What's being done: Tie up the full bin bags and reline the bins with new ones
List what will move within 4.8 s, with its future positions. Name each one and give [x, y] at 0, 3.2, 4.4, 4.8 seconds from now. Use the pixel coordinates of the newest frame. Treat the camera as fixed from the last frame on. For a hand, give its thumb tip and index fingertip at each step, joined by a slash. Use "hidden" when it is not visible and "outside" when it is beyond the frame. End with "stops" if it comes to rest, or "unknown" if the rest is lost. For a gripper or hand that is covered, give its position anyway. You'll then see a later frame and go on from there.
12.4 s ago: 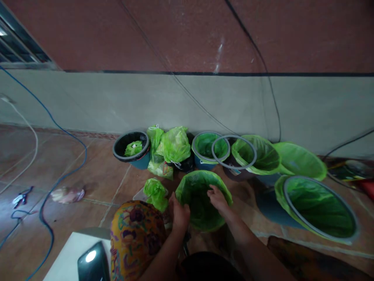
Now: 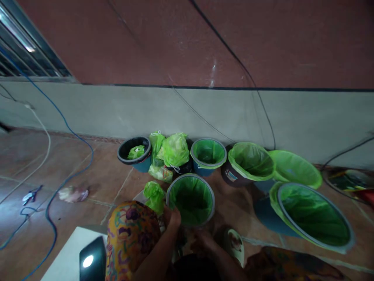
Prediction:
dark bin with green liner: [191, 203] [228, 183] stops
green bin liner: [191, 200] [229, 183] stops
grey bin rim ring: [191, 201] [229, 182] stops
blue plastic bin: [137, 156] [137, 156] [134, 156] [190, 189]
grey bin rim ring: [134, 150] [134, 150] [133, 152] [190, 187]
black bin bag with green rubbish: [135, 151] [135, 151] [134, 152] [189, 186]
left hand: [173, 208]/[167, 207] [127, 163]/[128, 165] [119, 170]/[120, 170] [167, 200]/[169, 199]
right hand: [194, 226]/[191, 235] [171, 184]/[173, 187] [145, 162]/[145, 164] [198, 204]/[197, 207]

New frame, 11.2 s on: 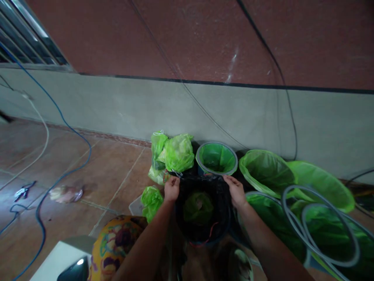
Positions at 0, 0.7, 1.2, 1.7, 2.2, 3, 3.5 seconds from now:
black bin bag with green rubbish: [202, 207] [202, 207] [203, 208] [206, 215] [208, 218] [210, 211] [208, 212]
left hand: [178, 178]/[180, 181] [174, 180]/[178, 177] [205, 248]/[207, 232] [197, 226]/[198, 232] [196, 203]/[202, 205] [211, 187]/[212, 185] [205, 192]/[210, 193]
right hand: [226, 176]/[224, 177] [225, 181]/[222, 176] [216, 176]/[214, 177] [219, 173]/[216, 175] [222, 170]/[221, 179] [211, 189]/[210, 186] [209, 185]/[207, 192]

